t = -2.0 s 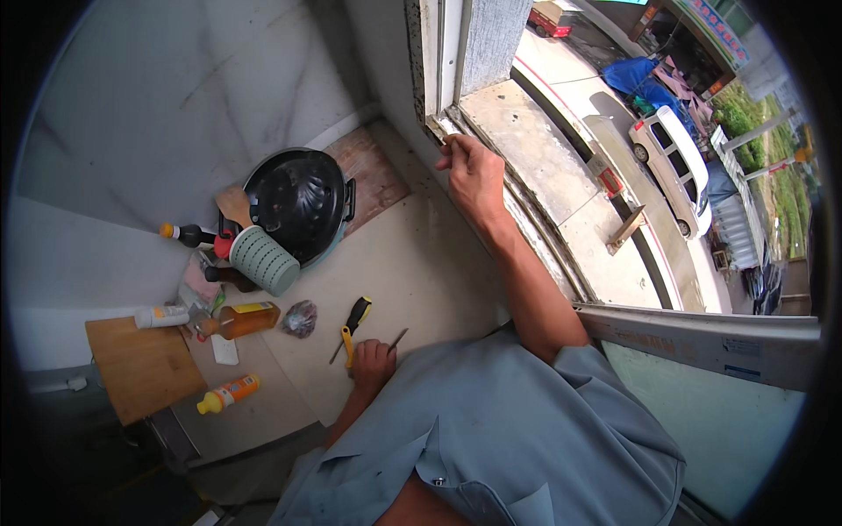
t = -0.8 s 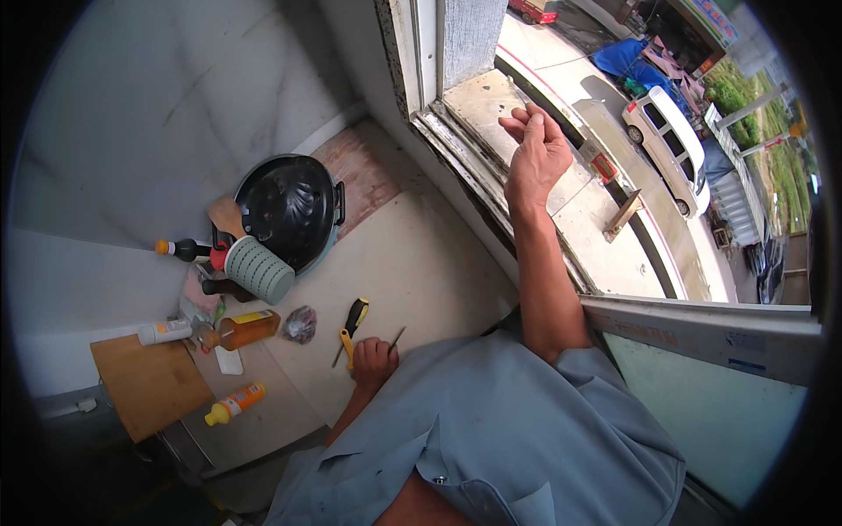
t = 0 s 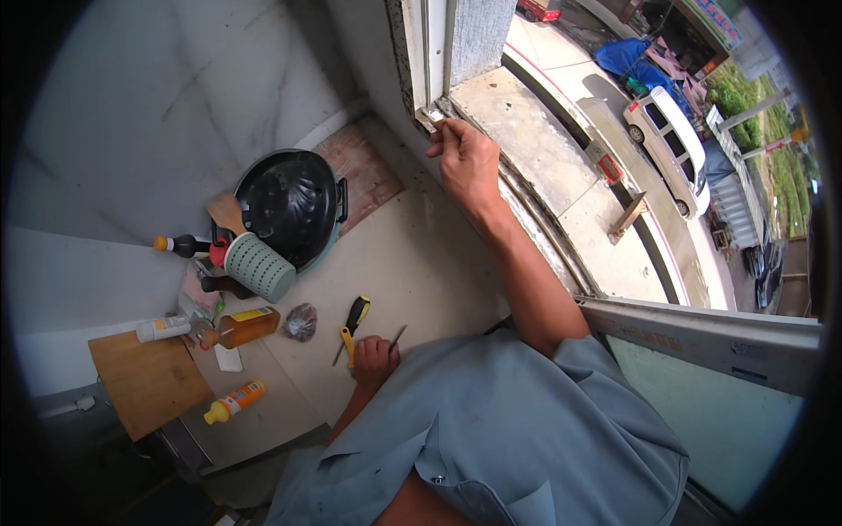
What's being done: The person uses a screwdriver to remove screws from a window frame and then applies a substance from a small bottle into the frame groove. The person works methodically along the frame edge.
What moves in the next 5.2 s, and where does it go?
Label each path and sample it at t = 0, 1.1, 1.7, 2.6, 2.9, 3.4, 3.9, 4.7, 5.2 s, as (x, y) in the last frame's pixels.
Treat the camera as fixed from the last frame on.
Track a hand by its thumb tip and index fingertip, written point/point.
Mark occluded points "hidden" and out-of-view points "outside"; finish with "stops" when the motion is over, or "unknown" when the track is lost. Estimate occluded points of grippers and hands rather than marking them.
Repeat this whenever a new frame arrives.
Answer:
black and yellow screwdriver: (354, 323) (354, 323) (354, 323) (349, 331) (367, 296) (472, 192) (504, 199) (460, 171) (468, 183)
small long-handled brass spoon: (435, 128) (460, 139) (411, 262) (423, 278) stops
left hand: (394, 345)/(387, 346) (395, 344)/(388, 345) (397, 344)/(390, 343) (393, 350)/(387, 351) (385, 346)/(379, 346) (424, 274)/(417, 244) (483, 208)/(491, 175) (458, 188)/(457, 151) (465, 192)/(464, 152)
right hand: (447, 129)/(437, 131) (480, 155)/(470, 144) (423, 271)/(416, 262) (366, 319)/(360, 311) (395, 301)/(392, 285) (477, 213)/(484, 183) (496, 209)/(504, 174) (450, 180)/(458, 155) (457, 190)/(467, 164)

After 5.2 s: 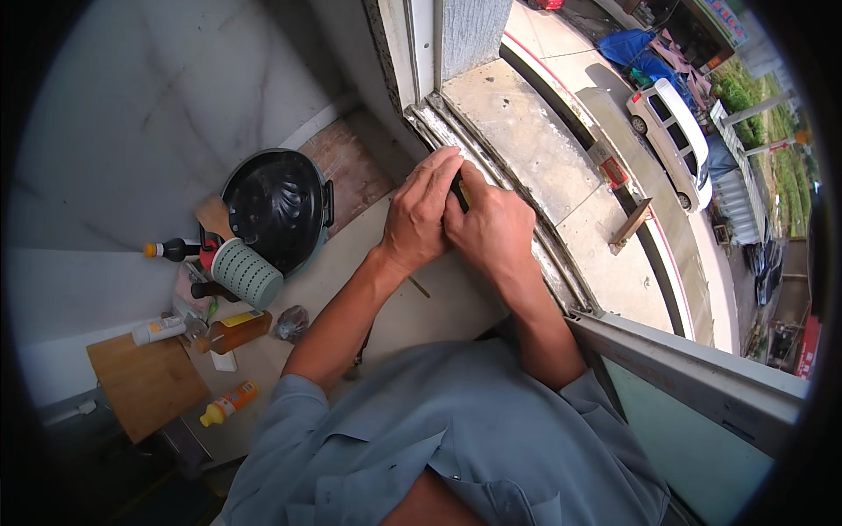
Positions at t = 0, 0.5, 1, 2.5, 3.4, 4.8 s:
black and yellow screwdriver: (459, 189) (447, 181) (443, 177) (469, 173) (492, 166) (481, 147)
left hand: (457, 195)/(456, 154) (445, 183)/(447, 145) (444, 180)/(446, 137) (464, 185)/(469, 141) (483, 190)/(484, 138) (441, 210)/(438, 169)
right hand: (448, 194)/(460, 165) (439, 184)/(450, 154) (436, 184)/(447, 156) (461, 177)/(468, 159) (482, 166)/(489, 145) (485, 155)/(495, 139)

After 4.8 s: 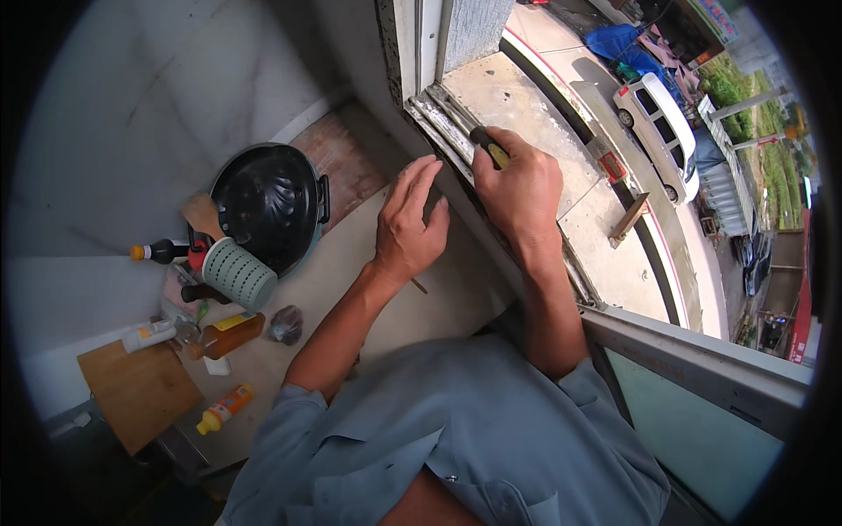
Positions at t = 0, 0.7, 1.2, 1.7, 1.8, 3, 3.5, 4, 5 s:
left hand: (439, 203)/(436, 161) (521, 173)/(530, 140) (550, 187)/(553, 163) (537, 178)/(535, 161) (543, 182)/(540, 164) (523, 167)/(519, 149) (557, 215)/(553, 202) (534, 180)/(532, 165) (534, 175)/(532, 154)
right hand: (486, 147)/(494, 130) (532, 121)/(553, 107) (536, 129)/(520, 134) (538, 112)/(515, 125) (540, 118)/(518, 132) (521, 105)/(500, 118) (570, 160)/(545, 167) (539, 125)/(519, 134) (531, 107)/(516, 117)

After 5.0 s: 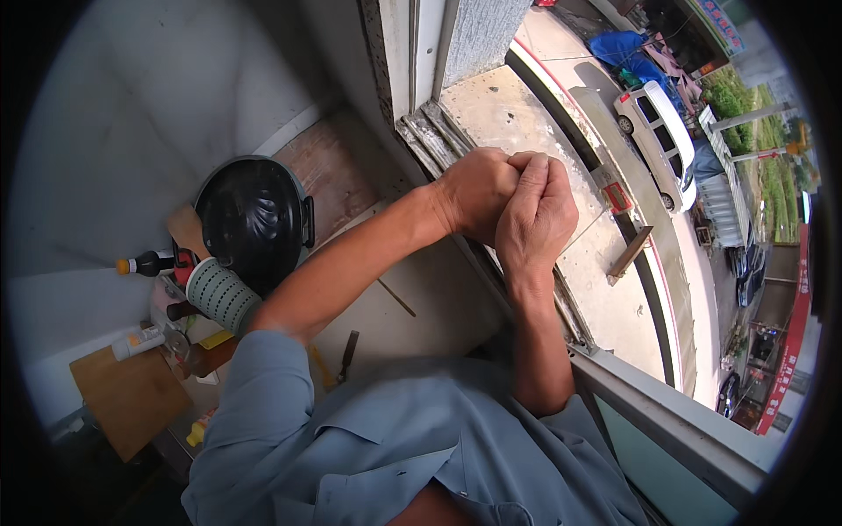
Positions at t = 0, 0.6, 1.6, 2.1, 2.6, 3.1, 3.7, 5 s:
black and yellow screwdriver: hidden hidden hidden hidden hidden hidden (501, 184) (505, 129)
left hand: (538, 212)/(538, 189) (545, 229)/(542, 213) (542, 213)/(537, 196) (538, 208)/(530, 187) (538, 201)/(537, 181) (542, 196)/(532, 180) (523, 183)/(519, 161) (462, 245)/(468, 221)
right hand: (542, 141)/(524, 149) (554, 179)/(534, 183) (541, 147)/(524, 159) (545, 143)/(526, 154) (557, 137)/(535, 151) (566, 129)/(541, 146) (518, 132)/(520, 127) (590, 103)/(572, 128)

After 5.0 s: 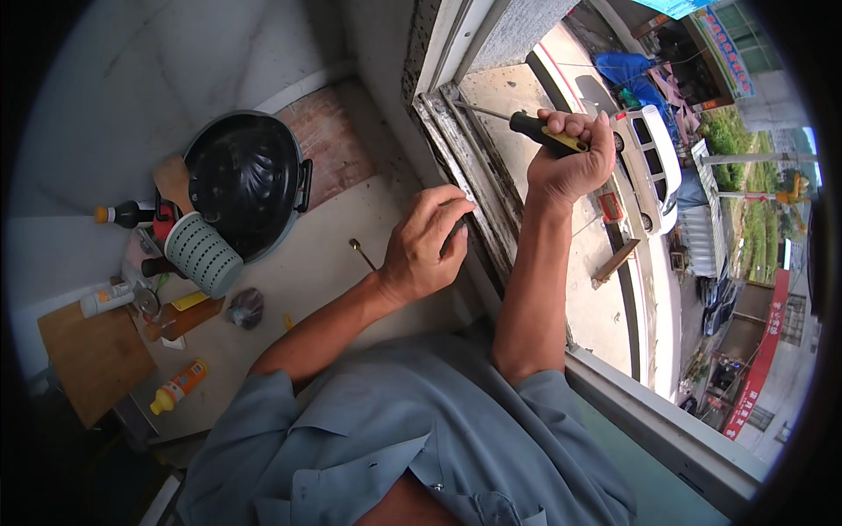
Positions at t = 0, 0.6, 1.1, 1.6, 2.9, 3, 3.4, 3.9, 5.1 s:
black and yellow screwdriver: (521, 124) (525, 93) (498, 105) (507, 101) (498, 91) (496, 103) (496, 98) (489, 78) (508, 150)
left hand: (460, 229)/(471, 205) (433, 246)/(441, 224) (420, 257)/(426, 237) (420, 263)/(425, 248) (408, 275)/(413, 264) (410, 278)/(414, 268) (411, 279)/(416, 269) (412, 276)/(416, 266) (489, 196)/(509, 154)
right hand: (606, 115)/(585, 134) (644, 88)/(584, 80) (542, 80)/(515, 90) (568, 49)/(548, 70) (590, 85)/(543, 80) (555, 81)/(517, 86) (547, 69)/(512, 75) (560, 63)/(523, 67) (570, 171)/(536, 154)

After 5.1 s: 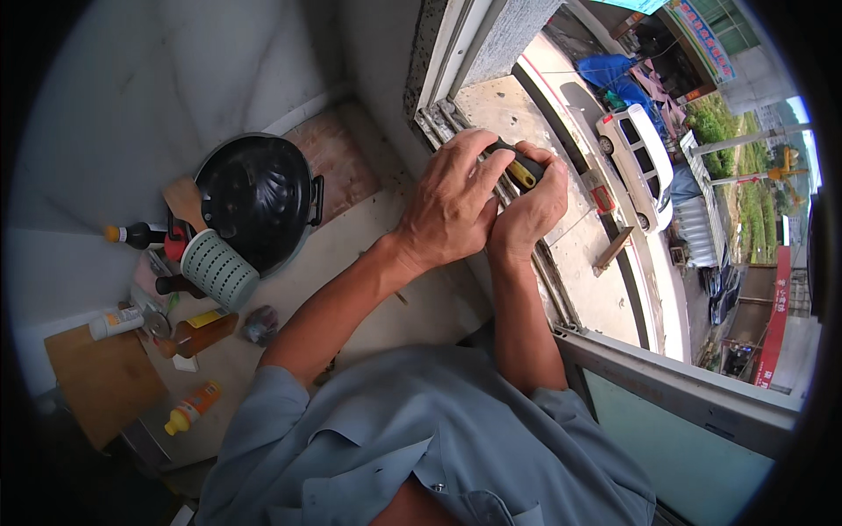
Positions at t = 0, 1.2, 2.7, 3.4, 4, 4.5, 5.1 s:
black and yellow screwdriver: (504, 153) (498, 201) hidden hidden hidden hidden hidden
left hand: (490, 196)/(506, 155) (493, 196)/(503, 189) (508, 202)/(513, 188) (511, 223)/(521, 204) (512, 174)/(519, 165) (522, 214)/(526, 192) (517, 175)/(529, 156)
right hand: (561, 166)/(529, 154) (540, 148)/(513, 154) (535, 136)/(513, 141) (532, 163)/(511, 165) (536, 97)/(512, 105) (534, 149)/(515, 152) (542, 93)/(520, 103)

